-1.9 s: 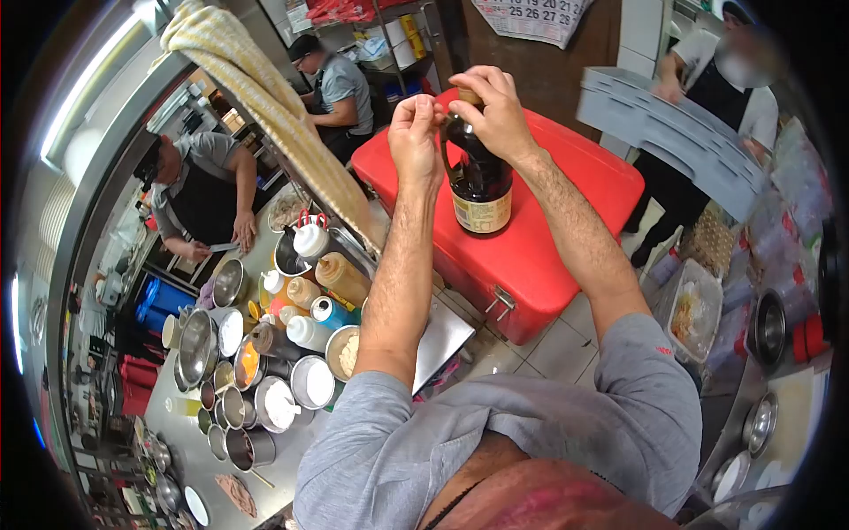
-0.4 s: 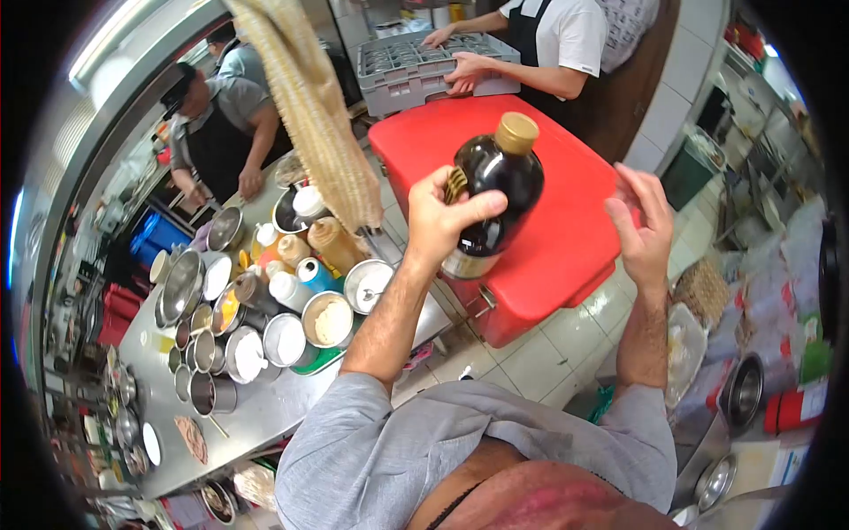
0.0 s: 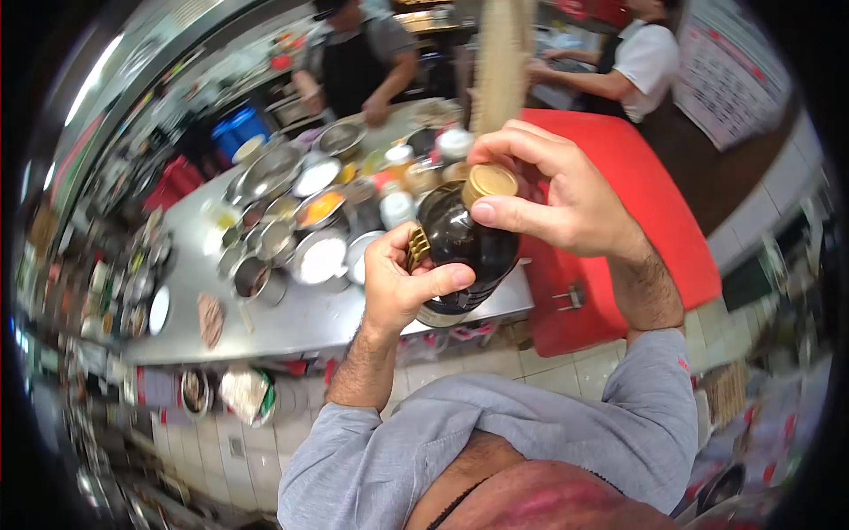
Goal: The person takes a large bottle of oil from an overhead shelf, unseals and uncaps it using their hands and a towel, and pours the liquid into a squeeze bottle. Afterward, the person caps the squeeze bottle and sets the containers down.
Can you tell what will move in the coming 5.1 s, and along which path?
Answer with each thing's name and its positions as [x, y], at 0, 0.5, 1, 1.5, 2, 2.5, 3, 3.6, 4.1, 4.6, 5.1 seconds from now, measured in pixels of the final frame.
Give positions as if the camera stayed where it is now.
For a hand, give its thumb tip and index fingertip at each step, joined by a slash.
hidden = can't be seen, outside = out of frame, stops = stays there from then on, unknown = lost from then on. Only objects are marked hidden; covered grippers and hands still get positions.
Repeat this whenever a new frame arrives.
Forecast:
large dark oil bottle with gold flip cap: [467, 249] [300, 336] [259, 345] [251, 315] [267, 296] [263, 281] [264, 285] [265, 283] [272, 288] [273, 298] [274, 303]
left hand: [467, 272]/[451, 235] [229, 367]/[221, 362] [190, 342]/[188, 342] [163, 314]/[175, 307] [158, 300]/[154, 291] [152, 301]/[150, 292] [149, 303]/[149, 292] [146, 305]/[149, 296] [152, 297]/[152, 290] [164, 303]/[156, 288] [167, 301]/[159, 284]
right hand: [481, 217]/[475, 170] [205, 350]/[203, 320] [170, 329]/[164, 323] [151, 313]/[149, 306] [161, 299]/[152, 295] [152, 299]/[149, 296] [152, 299]/[154, 295] [161, 306]/[154, 293] [151, 301]/[155, 298] [163, 302]/[157, 289] [157, 301]/[154, 287]

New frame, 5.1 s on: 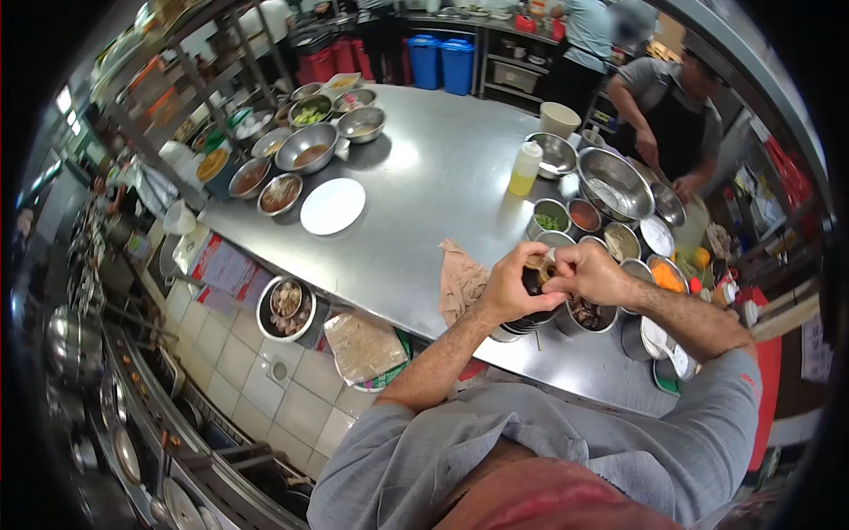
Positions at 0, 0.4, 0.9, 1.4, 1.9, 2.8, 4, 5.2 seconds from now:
large dark oil bottle with gold flip cap: [527, 307] [517, 304] [487, 274] [522, 306] [527, 300] stops
amber-stained squeeze bottle: [736, 346] [736, 346] [736, 346] [736, 346] [736, 346] [742, 342] [466, 452] [369, 339]
amber squeeze bottle nozzle cap: [746, 340] [746, 340] [746, 340] [746, 340] [746, 340] [757, 335] [493, 471] hidden
crumpled pinkish towel: [460, 281] [460, 281] [460, 281] [460, 281] [460, 281] [460, 281] [460, 281] [461, 238]
left hand: [558, 297]/[543, 251] [558, 295]/[543, 251] [561, 293]/[537, 244] [668, 373]/[659, 355] [686, 385]/[682, 371] [603, 391]/[598, 375] [487, 471]/[464, 419] [389, 366]/[372, 328]
right hand: [550, 288]/[578, 274] [569, 261]/[592, 273] [608, 378]/[610, 374] [626, 508]/[627, 507] [678, 507]/[688, 506] [751, 331]/[765, 330] [490, 479]/[478, 454] [443, 260]/[444, 246]

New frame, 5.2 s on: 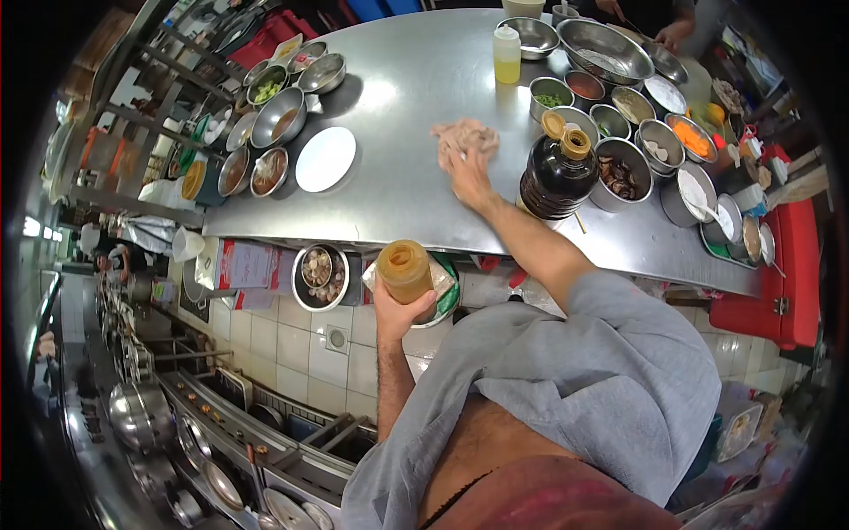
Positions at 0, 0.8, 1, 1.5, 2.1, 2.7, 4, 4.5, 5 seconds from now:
large dark oil bottle with gold flip cap: [557, 176] [557, 176] [557, 176] [553, 188] [516, 214] [488, 210] [497, 206] [507, 206] [508, 207]
amber-stained squeeze bottle: [405, 272] [413, 191] [414, 186] [416, 182] [416, 187] [402, 192] [421, 191] [425, 190] [428, 191]
crumpled pinkish towel: [466, 140] [451, 125] stops
left hand: [434, 292]/[404, 258] [440, 206]/[411, 180] [439, 203]/[413, 176] [438, 205]/[407, 172] [437, 213]/[394, 171] [428, 207]/[374, 174] [437, 202]/[404, 163] stops
right hand: [455, 168]/[451, 154] [592, 194]/[599, 163] [613, 155]/[589, 134] [611, 153]/[571, 144] [517, 216]/[528, 220] [460, 211]/[486, 204] [462, 214]/[497, 201] [471, 215]/[504, 197] [472, 214]/[506, 198]

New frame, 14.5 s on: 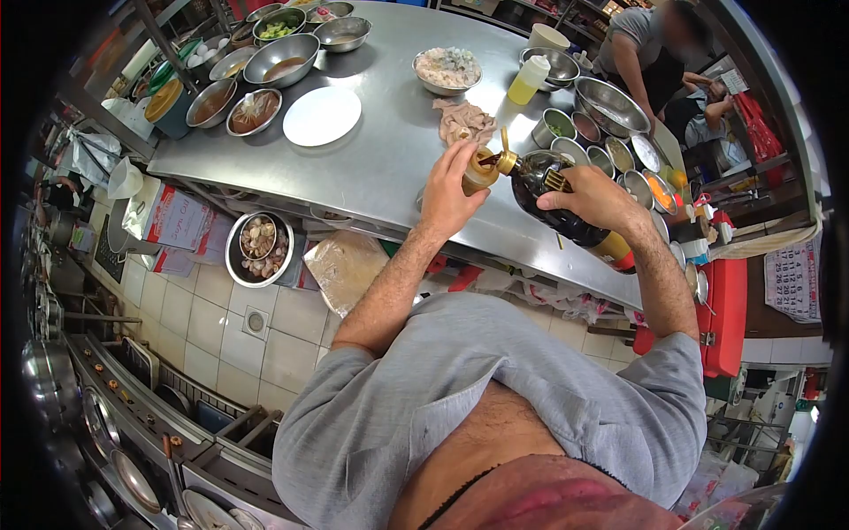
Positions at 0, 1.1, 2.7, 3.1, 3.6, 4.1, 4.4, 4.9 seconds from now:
large dark oil bottle with gold flip cap: [565, 204] [566, 203] [560, 199] [559, 197] [557, 197] [553, 196] stops
right hand: [541, 204]/[563, 197] [541, 203]/[565, 195] [535, 199]/[559, 191] [533, 198]/[557, 191] [533, 197]/[556, 189] [527, 199]/[549, 191] [524, 197]/[547, 189] [521, 194]/[547, 187]

